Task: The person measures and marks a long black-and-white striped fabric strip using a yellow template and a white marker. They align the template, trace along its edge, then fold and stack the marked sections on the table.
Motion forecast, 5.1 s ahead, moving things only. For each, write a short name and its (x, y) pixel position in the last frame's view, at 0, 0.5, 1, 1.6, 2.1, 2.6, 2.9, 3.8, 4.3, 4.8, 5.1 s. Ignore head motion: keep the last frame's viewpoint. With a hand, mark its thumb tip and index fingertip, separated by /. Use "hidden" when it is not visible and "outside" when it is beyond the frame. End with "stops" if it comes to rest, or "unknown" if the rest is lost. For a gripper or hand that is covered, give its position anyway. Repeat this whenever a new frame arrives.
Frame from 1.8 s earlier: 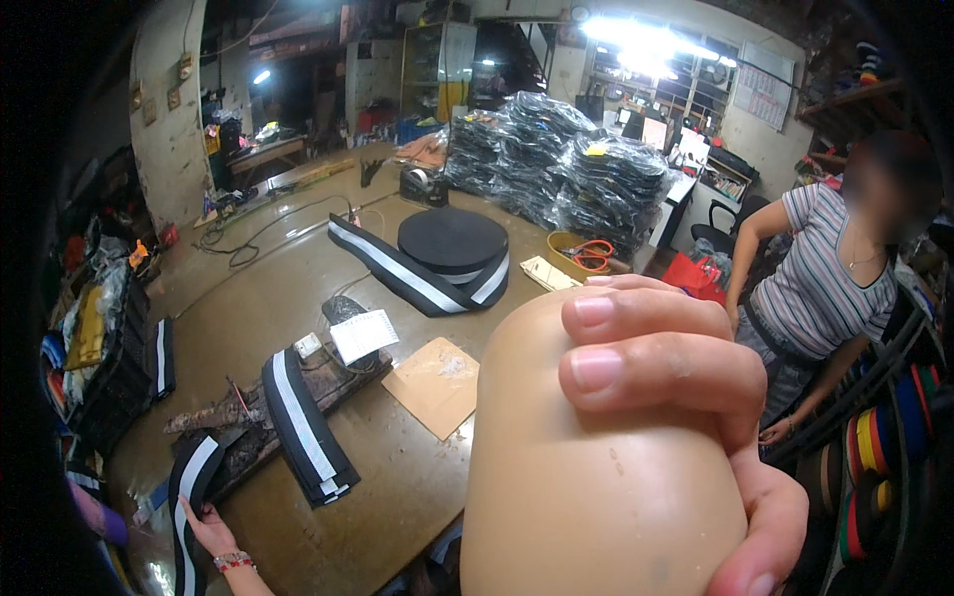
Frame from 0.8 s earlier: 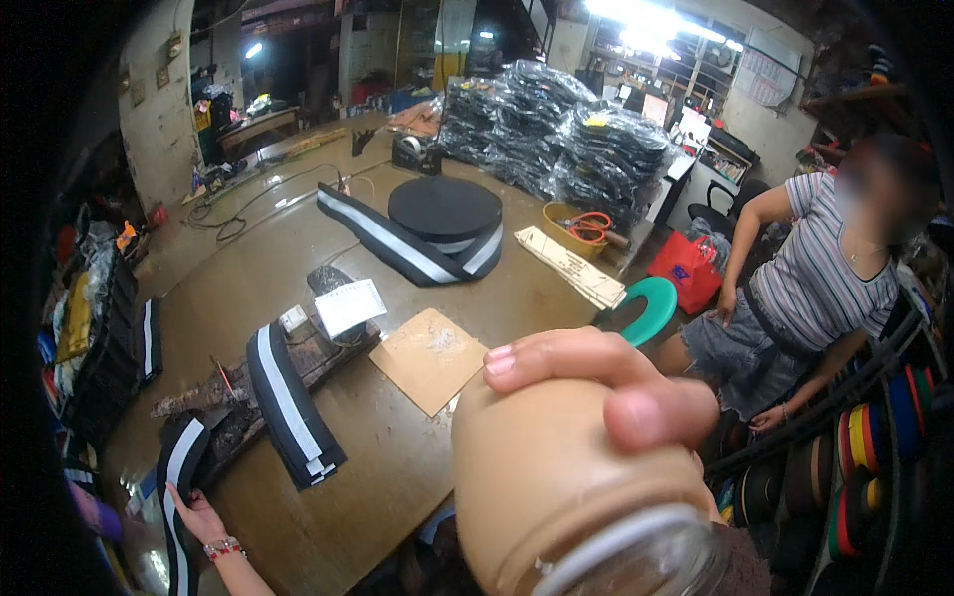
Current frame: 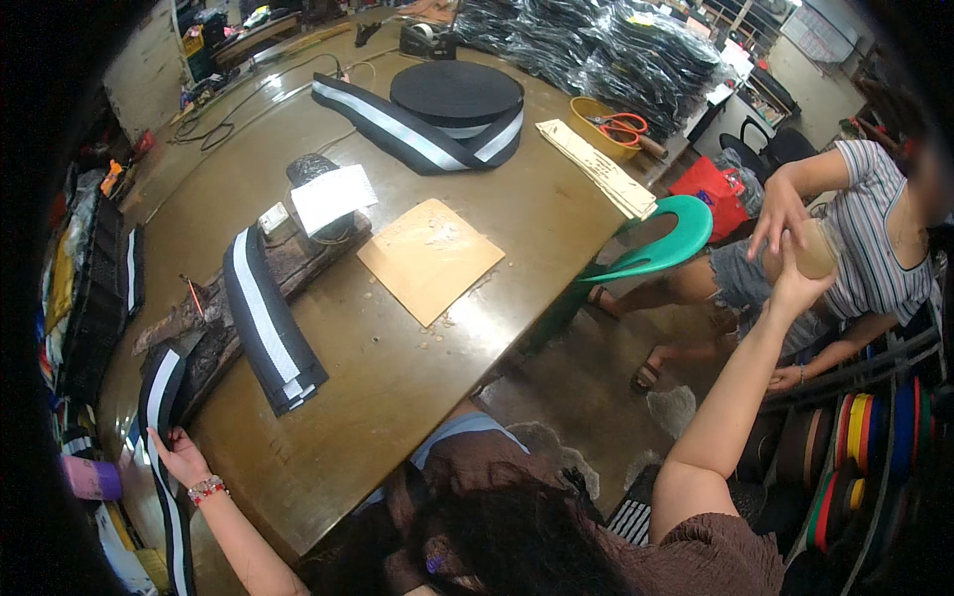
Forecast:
jar of milky coffee: (806, 250) (860, 170) stops
long black-and-white striped strip: (161, 469) (161, 466) (168, 482) (166, 454) (165, 469) (165, 470) (158, 463) (134, 459) (161, 393) (169, 353) (176, 353)
left hand: (150, 429)/(156, 421) (154, 431)/(160, 423) (164, 429)/(166, 422) (163, 429)/(163, 416) (162, 431)/(166, 422) (162, 431)/(163, 420) (154, 424)/(159, 414) (136, 419)/(136, 397) (153, 404)/(137, 386) (157, 368)/(154, 371) (165, 370)/(164, 376)
right hand: (786, 234)/(829, 251) (820, 195)/(806, 177) unknown

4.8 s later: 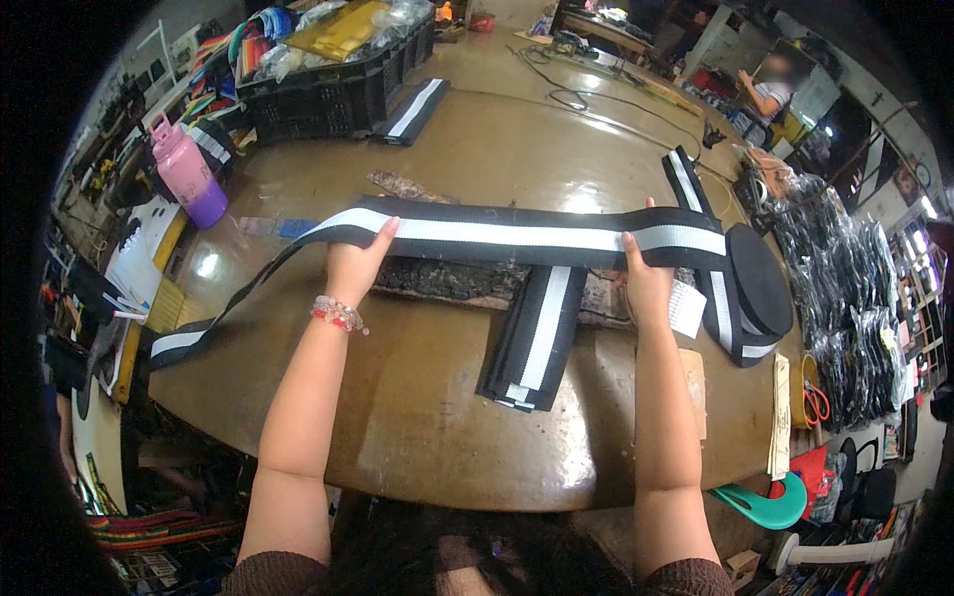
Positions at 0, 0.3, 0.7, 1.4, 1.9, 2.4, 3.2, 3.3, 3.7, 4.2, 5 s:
long black-and-white striped strip: (425, 231) (425, 234) (423, 236) (347, 228) (289, 230) (462, 324) (430, 361) stops
short cut striped piece: hidden hidden hidden (601, 260) (591, 295) (582, 293) (568, 291) stops
left hand: (394, 222)/(381, 216) (396, 231)/(383, 228) (396, 235)/(386, 217) (394, 232)/(382, 226) (320, 210)/(316, 189) (536, 354)/(559, 391) unknown
right hand: (623, 237)/(651, 202) (607, 259)/(630, 224) (601, 262)/(625, 231) (601, 266)/(623, 236) (587, 292)/(608, 279) (583, 303)/(571, 299) (588, 350)/(589, 336) (588, 350)/(592, 335) (587, 352)/(589, 337) (583, 350)/(584, 337) (593, 346)/(597, 334)

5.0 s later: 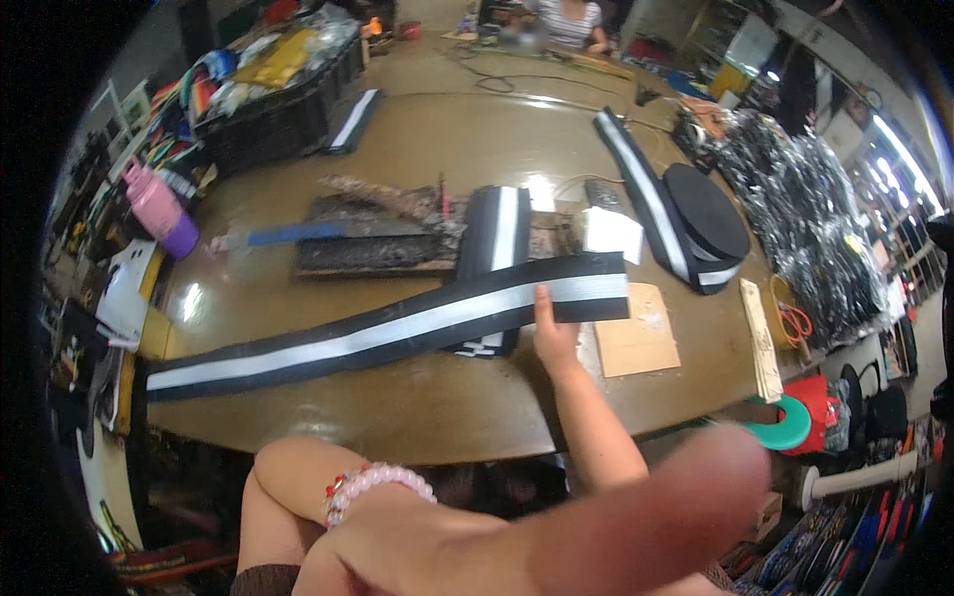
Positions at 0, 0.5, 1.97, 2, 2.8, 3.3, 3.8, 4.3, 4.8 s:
long black-and-white striped strip: (395, 331) (370, 338) (356, 222) (356, 222) (362, 221) (281, 233) (244, 218) (290, 221) (344, 246)
short cut striped piece: hidden hidden hidden hidden hidden (552, 214) (508, 268) (507, 289) (507, 289)
left hand: outside outside (323, 222)/(313, 235) (324, 222)/(314, 233) (323, 222)/(313, 233) (318, 223)/(310, 230) (291, 184)/(291, 164) (358, 159)/(373, 153) (338, 239)/(344, 207)
right hand: (538, 288)/(542, 278) (549, 283)/(553, 273) (541, 214)/(548, 217) (541, 215)/(547, 218) (539, 218)/(549, 220) (554, 202)/(565, 207) (495, 250)/(529, 235) (602, 357)/(571, 347) (584, 153)/(583, 117)

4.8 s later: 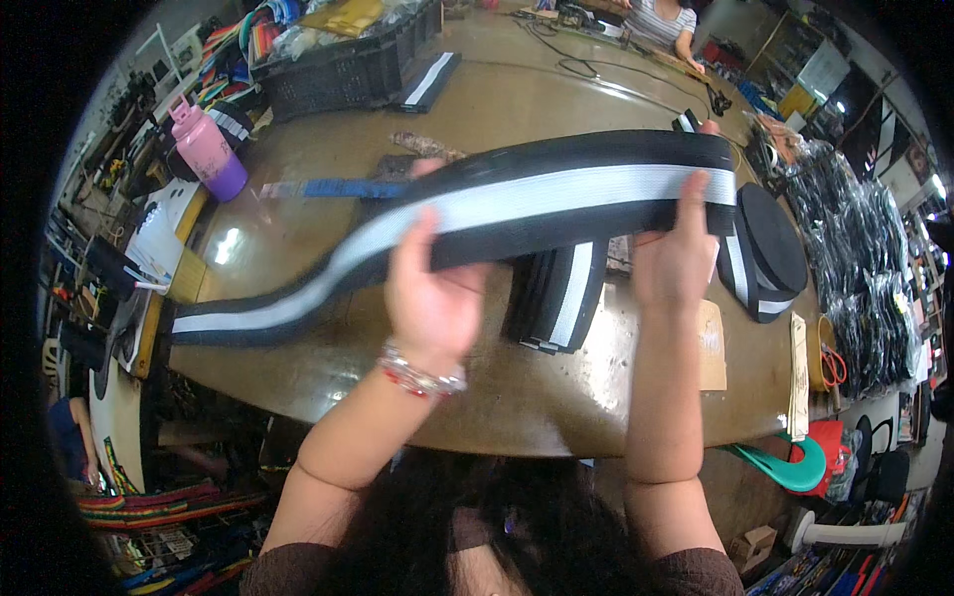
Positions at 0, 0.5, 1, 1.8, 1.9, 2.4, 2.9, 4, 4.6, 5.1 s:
long black-and-white striped strip: (432, 218) (441, 171) (443, 185) (439, 186) (441, 186) (348, 200) (322, 179) (469, 186) stops
short cut striped piece: hidden hidden hidden hidden hidden (634, 182) (578, 252) stops
left hand: (427, 209)/(434, 173) (411, 166)/(397, 144) (411, 181)/(404, 167) (414, 177)/(404, 179) (413, 179)/(403, 181) (408, 178)/(401, 164) (399, 132)/(371, 99) (424, 187)/(409, 204) (427, 193)/(412, 214) (427, 184)/(415, 200)
right hand: (707, 172)/(702, 130) (619, 186)/(661, 149) (604, 210)/(636, 174) (604, 211)/(636, 177) (605, 211)/(636, 177) (645, 185)/(653, 181) (535, 275)/(554, 263) (612, 213)/(627, 194) (607, 213)/(619, 206) (609, 211)/(620, 199)

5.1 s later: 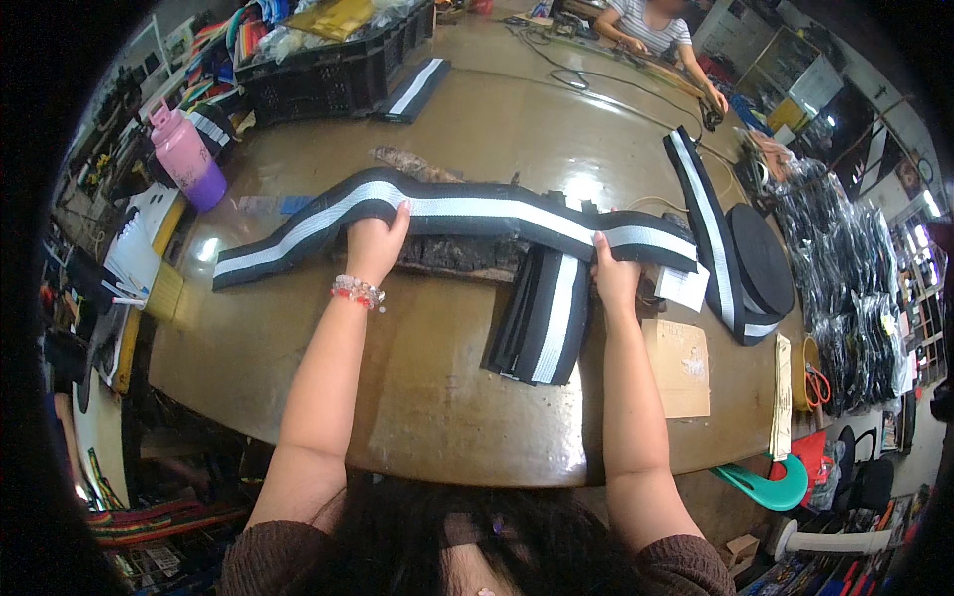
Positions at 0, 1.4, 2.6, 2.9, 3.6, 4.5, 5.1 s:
long black-and-white striped strip: (455, 207) (454, 214) (502, 207) (505, 208) (507, 210) (325, 197) hidden
short cut striped piece: hidden hidden hidden hidden hidden (676, 231) (645, 260)
left hand: (408, 204)/(395, 218) (454, 223)/(449, 182) (391, 200)/(378, 198) (390, 200)/(379, 199) (390, 200)/(378, 198) (327, 190)/(307, 143) (574, 398)/(635, 418)
right hand: (596, 234)/(608, 222) (604, 187)/(589, 145) (604, 238)/(628, 205) (605, 238)/(628, 208) (604, 241)/(626, 209) (671, 221)/(678, 211) (662, 267)/(643, 248)

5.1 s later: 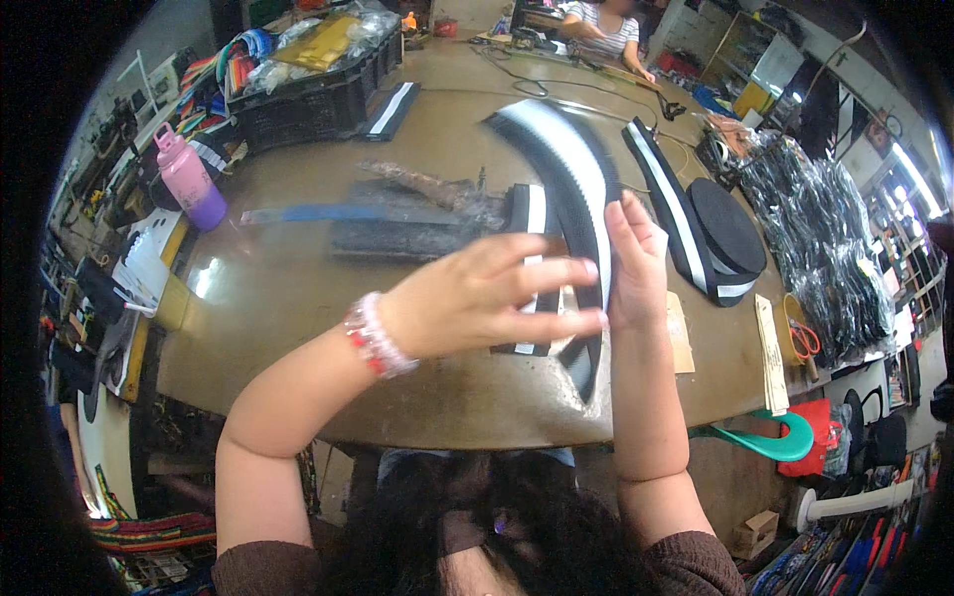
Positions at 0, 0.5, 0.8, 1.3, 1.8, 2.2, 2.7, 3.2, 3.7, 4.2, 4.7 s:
stack of cut striped strips: (526, 238) (526, 238) (520, 270) (506, 361) (492, 352) (498, 351) (485, 348) (508, 341) (499, 333) (469, 333) (453, 336)
short cut striped piece: (587, 209) (545, 270) hidden hidden hidden hidden hidden hidden hidden hidden hidden
left hand: (536, 315)/(587, 317) (465, 503)/(478, 491) (496, 267)/(492, 279) (483, 363)/(497, 342) (472, 367)/(476, 330) (511, 380)/(515, 342) (512, 378)/(508, 346) (452, 347)/(446, 314) (429, 329)/(412, 299) (429, 331)/(410, 305) (409, 343)/(398, 303)
right hand: (601, 211)/(584, 200) (565, 266)/(574, 255) (535, 280)/(564, 260) (554, 379)/(553, 322) (535, 378)/(536, 341) (643, 332)/(592, 289) (532, 377)/(544, 317) (571, 357)/(575, 336) (575, 358)/(591, 327) (522, 354)/(524, 296) (524, 350)/(533, 324)

